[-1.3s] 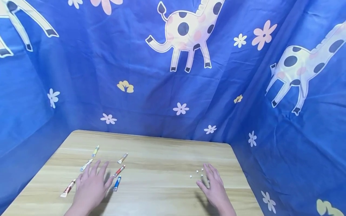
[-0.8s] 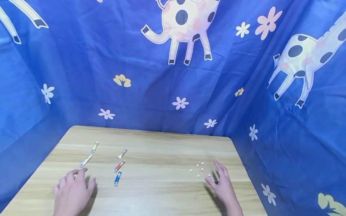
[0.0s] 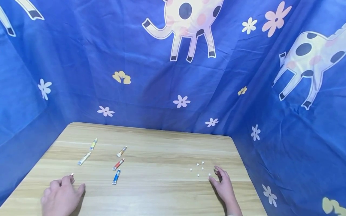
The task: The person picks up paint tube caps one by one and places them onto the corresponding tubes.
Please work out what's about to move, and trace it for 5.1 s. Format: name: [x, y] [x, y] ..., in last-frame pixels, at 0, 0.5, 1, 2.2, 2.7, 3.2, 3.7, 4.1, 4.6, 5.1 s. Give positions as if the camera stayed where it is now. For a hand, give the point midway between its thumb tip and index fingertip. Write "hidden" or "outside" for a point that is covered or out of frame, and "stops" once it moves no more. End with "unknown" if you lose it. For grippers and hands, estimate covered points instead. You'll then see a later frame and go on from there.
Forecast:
dark red paint tube: [68, 179] [68, 179] [67, 182] [67, 181] [67, 181] [67, 181] [69, 180] [72, 177] [77, 174] [81, 168]
small white tube cap: [210, 175] [210, 175] [210, 175] [210, 175] [210, 175] [210, 174] [210, 174] [211, 173] [215, 171] [219, 170]
left hand: [67, 185] [61, 184] [55, 184] [57, 184] [57, 183] [57, 183] [59, 182] [63, 177] [69, 171] [71, 165]
right hand: [204, 173] [202, 172] [202, 172] [201, 175] [201, 175] [201, 174] [202, 173] [202, 172] [207, 170] [211, 169]

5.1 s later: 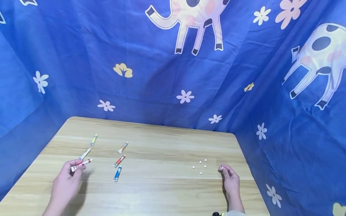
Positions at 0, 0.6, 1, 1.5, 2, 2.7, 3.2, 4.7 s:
dark red paint tube: [81, 165] [90, 164] [100, 163] [111, 166] [119, 167] [130, 169] [137, 174] [147, 176]
small white tube cap: [222, 169] [228, 167] [230, 165] [226, 162] [224, 161] [212, 161] [203, 163] [185, 168]
left hand: [71, 163] [79, 164] [88, 164] [100, 168] [107, 169] [118, 171] [125, 176] [135, 178]
right hand: [214, 167] [221, 165] [223, 165] [218, 161] [215, 161] [203, 160] [193, 162] [174, 169]

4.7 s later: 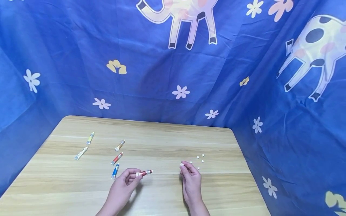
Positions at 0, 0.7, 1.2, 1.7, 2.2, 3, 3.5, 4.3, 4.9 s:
dark red paint tube: [144, 173] [149, 176] [150, 176] [151, 176] [151, 177] [151, 179] [153, 180] stops
small white tube cap: [182, 164] [171, 167] [167, 170] [162, 172] [160, 174] [160, 177] [161, 179] [163, 181] [163, 181]
left hand: [132, 176] [137, 179] [138, 179] [139, 179] [139, 179] [140, 181] [141, 182] stops
right hand: [172, 165] [160, 167] [156, 171] [152, 173] [150, 175] [150, 178] [151, 180] [154, 181] [154, 177]

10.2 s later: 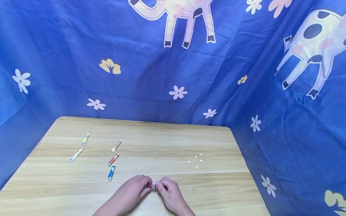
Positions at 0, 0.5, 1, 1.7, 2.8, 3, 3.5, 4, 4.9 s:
dark red paint tube: [150, 186] [151, 186] [151, 185] [150, 182] [148, 174] [148, 173] [149, 172] [149, 167] [149, 163]
small white tube cap: hidden [156, 186] [156, 186] [156, 183] [154, 175] [154, 174] [154, 171] [154, 167] [154, 163]
left hand: [142, 188] [143, 188] [142, 188] [140, 184] [137, 177] [136, 176] [136, 174] [136, 169] [136, 165]
right hand: [146, 189] [146, 188] [147, 189] [150, 187] [161, 177] [166, 174] [183, 166] [194, 161] [199, 158]

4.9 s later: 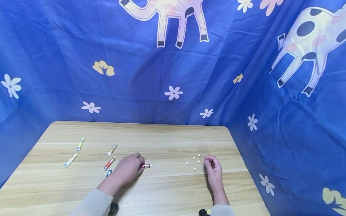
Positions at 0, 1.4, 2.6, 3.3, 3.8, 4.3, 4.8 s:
dark red paint tube: [145, 166] [147, 157] [149, 152] stops
small white tube cap: [151, 166] [153, 157] [154, 152] stops
left hand: [133, 168] [136, 159] [138, 154] [131, 149] [122, 149] [103, 153] [98, 170]
right hand: [196, 160] [194, 159] [190, 161] stops

